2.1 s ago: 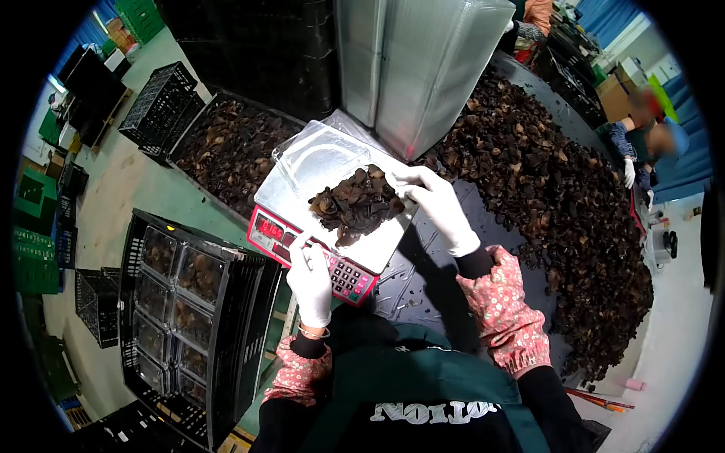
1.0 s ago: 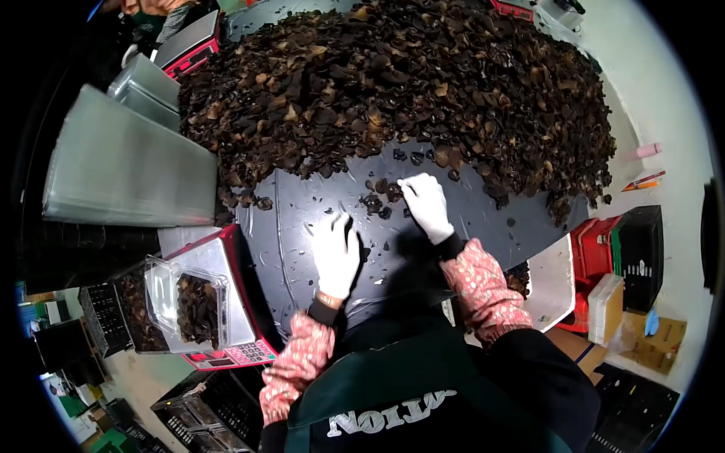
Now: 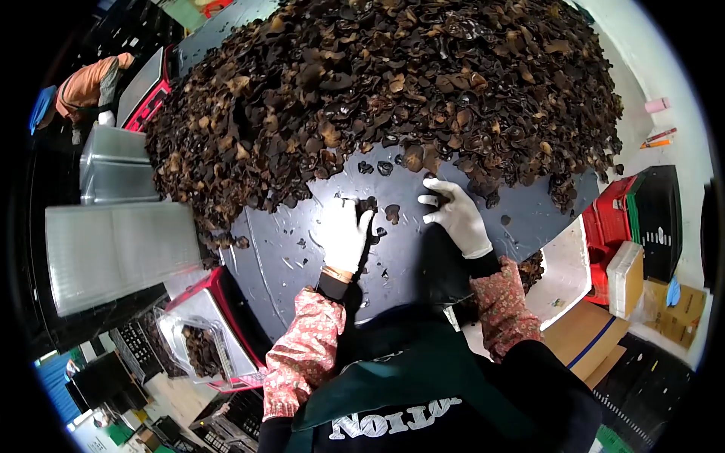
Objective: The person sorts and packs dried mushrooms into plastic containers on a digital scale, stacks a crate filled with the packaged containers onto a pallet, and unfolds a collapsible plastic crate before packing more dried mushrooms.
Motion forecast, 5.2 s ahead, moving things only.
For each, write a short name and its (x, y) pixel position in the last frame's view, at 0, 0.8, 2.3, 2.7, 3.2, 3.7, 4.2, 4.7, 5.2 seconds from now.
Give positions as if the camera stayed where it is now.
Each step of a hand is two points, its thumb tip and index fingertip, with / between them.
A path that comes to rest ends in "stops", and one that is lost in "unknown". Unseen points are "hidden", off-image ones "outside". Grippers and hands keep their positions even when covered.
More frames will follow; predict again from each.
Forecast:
handful of dried mushrooms: (367, 206) (332, 254) (263, 397) (265, 392) (273, 381) (293, 364) (316, 348) (320, 333) (317, 337)
left hand: (369, 210)/(355, 200) (320, 253)/(330, 251) (266, 403)/(256, 384) (265, 396)/(256, 379) (272, 387)/(263, 367) (280, 361)/(280, 349) (310, 342)/(319, 332) (308, 329)/(313, 316) (304, 327)/(315, 323)
right hand: (450, 199)/(435, 184) (376, 175)/(373, 170) (208, 387)/(197, 386) (212, 380)/(198, 378) (212, 386)/(201, 381) (283, 341)/(285, 347) (314, 332)/(307, 328) (348, 244)/(343, 227) (326, 268)/(321, 259)

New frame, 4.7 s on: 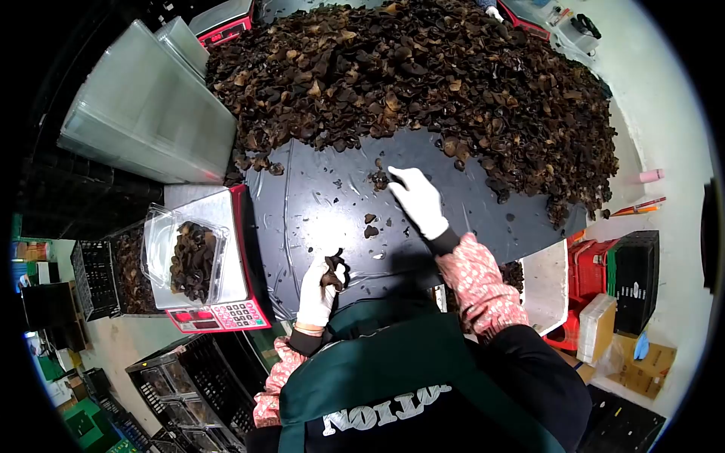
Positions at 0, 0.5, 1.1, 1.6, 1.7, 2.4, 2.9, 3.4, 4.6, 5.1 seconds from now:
handful of dried mushrooms: (333, 272) (332, 273) (316, 275) (306, 287) (310, 284) (399, 182) (374, 152) hidden hidden hidden
left hand: (323, 264)/(330, 253) (321, 257)/(334, 257) (310, 258)/(320, 251) (298, 270)/(308, 263) (301, 267)/(311, 260) (405, 174)/(408, 172) (374, 157)/(371, 142) (409, 195)/(407, 190) (192, 310)/(186, 296) (197, 312)/(192, 295)
right hand: (392, 186)/(393, 169) (367, 199)/(362, 192) (368, 249)/(384, 203) (324, 197)/(334, 168) (329, 210)/(335, 202) (464, 258)/(463, 251) (426, 168)/(428, 161) (412, 191)/(405, 187) (131, 206)/(141, 218) (224, 243)/(239, 255)

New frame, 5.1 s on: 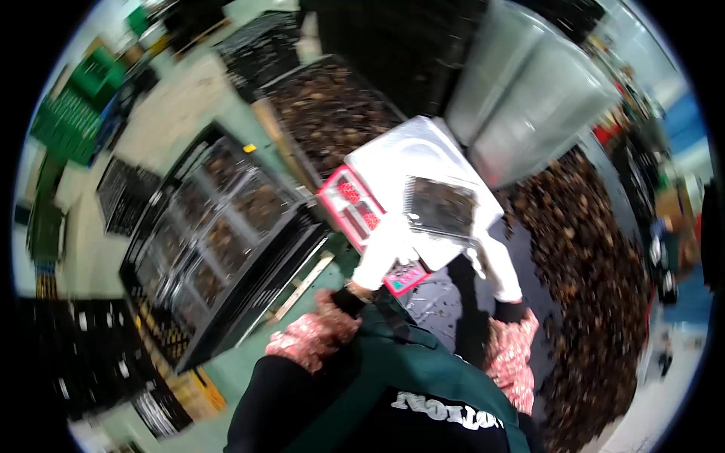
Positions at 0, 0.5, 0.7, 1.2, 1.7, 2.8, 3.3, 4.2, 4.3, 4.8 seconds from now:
clear plastic clamshell container: (439, 207) (375, 220) (280, 244) (200, 282) hidden hidden hidden hidden hidden hidden
clear plastic clamshell container: hidden hidden hidden hidden hidden (567, 45) (447, 155) (432, 186) stops
dark crinkled dried mushroom: hidden hidden hidden hidden hidden hidden hidden (525, 255) (530, 271) (535, 294)
left hand: (402, 227)/(404, 209) (330, 260)/(331, 235) (248, 281)/(257, 257) (174, 275)/(184, 273) (343, 135)/(347, 135) (601, 53)/(593, 56) (444, 222)/(446, 215) (524, 258)/(525, 241) (527, 269)/(529, 252) (540, 281)/(548, 288)
right hand: (479, 235)/(472, 251) (430, 254)/(426, 257) (323, 308)/(320, 302) (381, 300)/(372, 300) (454, 304)/(441, 303) (495, 354)/(491, 347) (508, 330)/(503, 327) (533, 265)/(528, 262) (538, 282)/(533, 277) (512, 411)/(514, 402)

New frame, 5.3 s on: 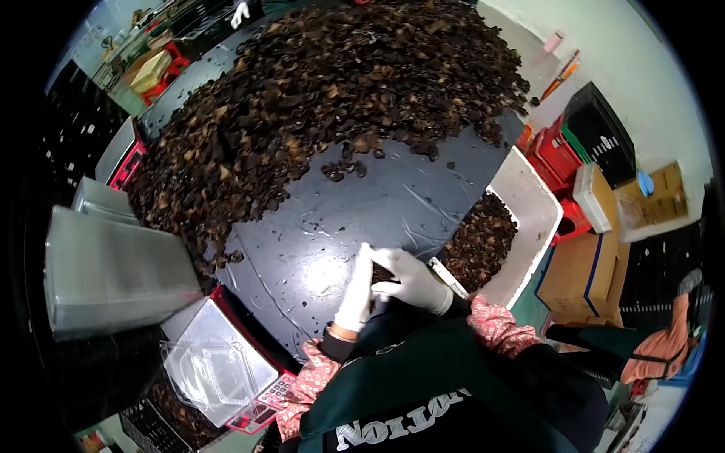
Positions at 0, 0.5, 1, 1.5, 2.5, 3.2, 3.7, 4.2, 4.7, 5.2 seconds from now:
brown dried mushroom piece: hidden hidden hidden hidden hidden (356, 237) (356, 237) (336, 240) (428, 236) (389, 229)
left hand: (360, 251)/(379, 249) (291, 270)/(286, 263) (220, 250)/(198, 262) (232, 219)/(204, 211) (312, 278)/(296, 263) (255, 251)/(252, 241) (246, 220)/(245, 223) (305, 246)/(314, 243) (256, 222)/(257, 222) (245, 226)/(243, 231)
right hand: (382, 283)/(375, 253) (449, 227)/(448, 217) (188, 230)/(164, 215) (226, 217)/(218, 209) (262, 233)/(259, 225) (349, 201)/(350, 200) (374, 224)/(370, 225) (341, 230)/(335, 228) (435, 229)/(428, 231) (405, 226)/(394, 224)

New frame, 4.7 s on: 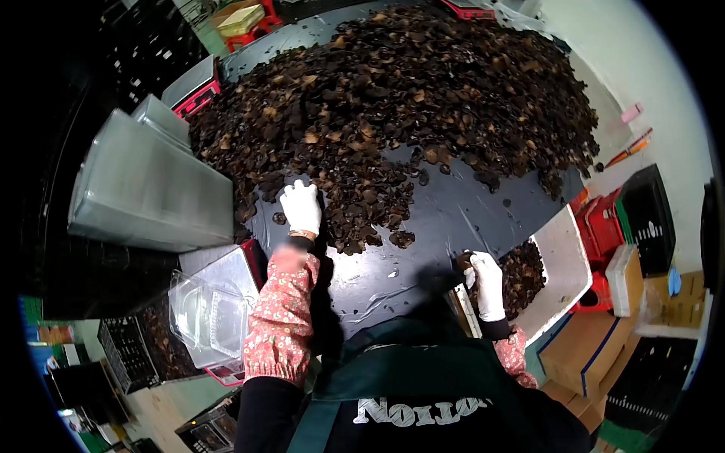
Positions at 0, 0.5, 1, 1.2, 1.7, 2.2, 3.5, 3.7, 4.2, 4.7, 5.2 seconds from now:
brown dried mushroom piece: (466, 262) (434, 243) (500, 240) (519, 250) hidden hidden hidden hidden hidden hidden hidden
golden-brown dried mushroom piece: (318, 262) (318, 262) (318, 262) (318, 262) (318, 262) (321, 263) (297, 287) (304, 275) (314, 272) (215, 323) (229, 329)
dark dried mushroom piece: hidden hidden hidden hidden hidden hidden (333, 246) (341, 265) (333, 280) (328, 256) (286, 299)
left hand: (311, 193)/(312, 193) (300, 193)/(296, 196) (478, 290)/(491, 261) (468, 287)/(471, 280) (313, 281)/(315, 285) (317, 260)/(310, 254) (300, 284)/(301, 281) (308, 278)/(313, 280) (315, 278)/(315, 267) (219, 322)/(203, 313) (292, 298)/(281, 286)
right hand: (475, 257)/(468, 257) (451, 245)/(441, 239) (520, 242)/(513, 235) (534, 247)/(531, 243) (461, 235)/(462, 219) (335, 240)/(324, 214) (337, 230)/(329, 236) (329, 254)/(317, 245) (317, 268)/(317, 271) (333, 234)/(316, 239) (300, 289)/(281, 273)

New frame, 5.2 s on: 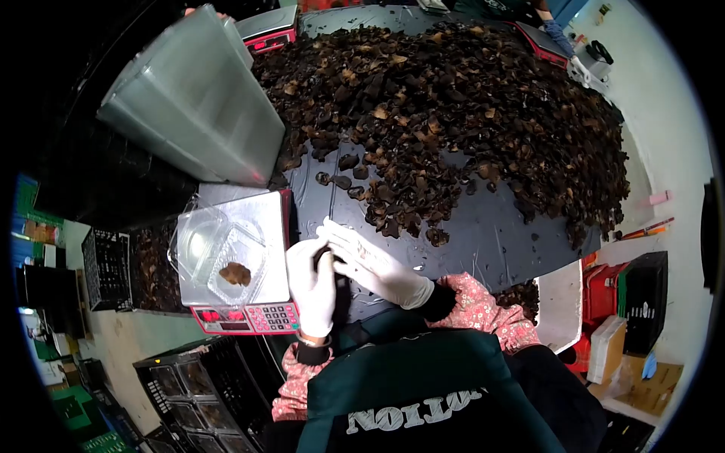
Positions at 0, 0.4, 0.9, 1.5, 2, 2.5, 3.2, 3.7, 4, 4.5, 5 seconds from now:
dark dried mushroom piece: (325, 256) (228, 270) hidden hidden (235, 259) (235, 259) hidden hidden hidden hidden hidden
dark dried mushroom piece: hidden hidden hidden hidden hidden hidden hidden (380, 219) (380, 219) (367, 231) (216, 261)
left hand: (328, 258)/(323, 241) (233, 271)/(219, 260) (393, 168)/(436, 65) (517, 350)/(585, 299) (474, 349)/(538, 303) (453, 331)/(510, 288) (376, 193)/(376, 163) (349, 219)/(349, 211) (381, 222)/(375, 204) (357, 230)/(355, 227) (204, 269)/(198, 269)
right hand: (350, 248)/(329, 228) (408, 240)/(395, 244) (448, 233)/(440, 233) (441, 236)/(435, 237) (432, 234)/(421, 231) (435, 234)/(430, 223) (381, 203)/(378, 174) (442, 216)/(439, 204) (407, 219)/(408, 188) (449, 233)/(457, 224) (412, 240)/(416, 201)

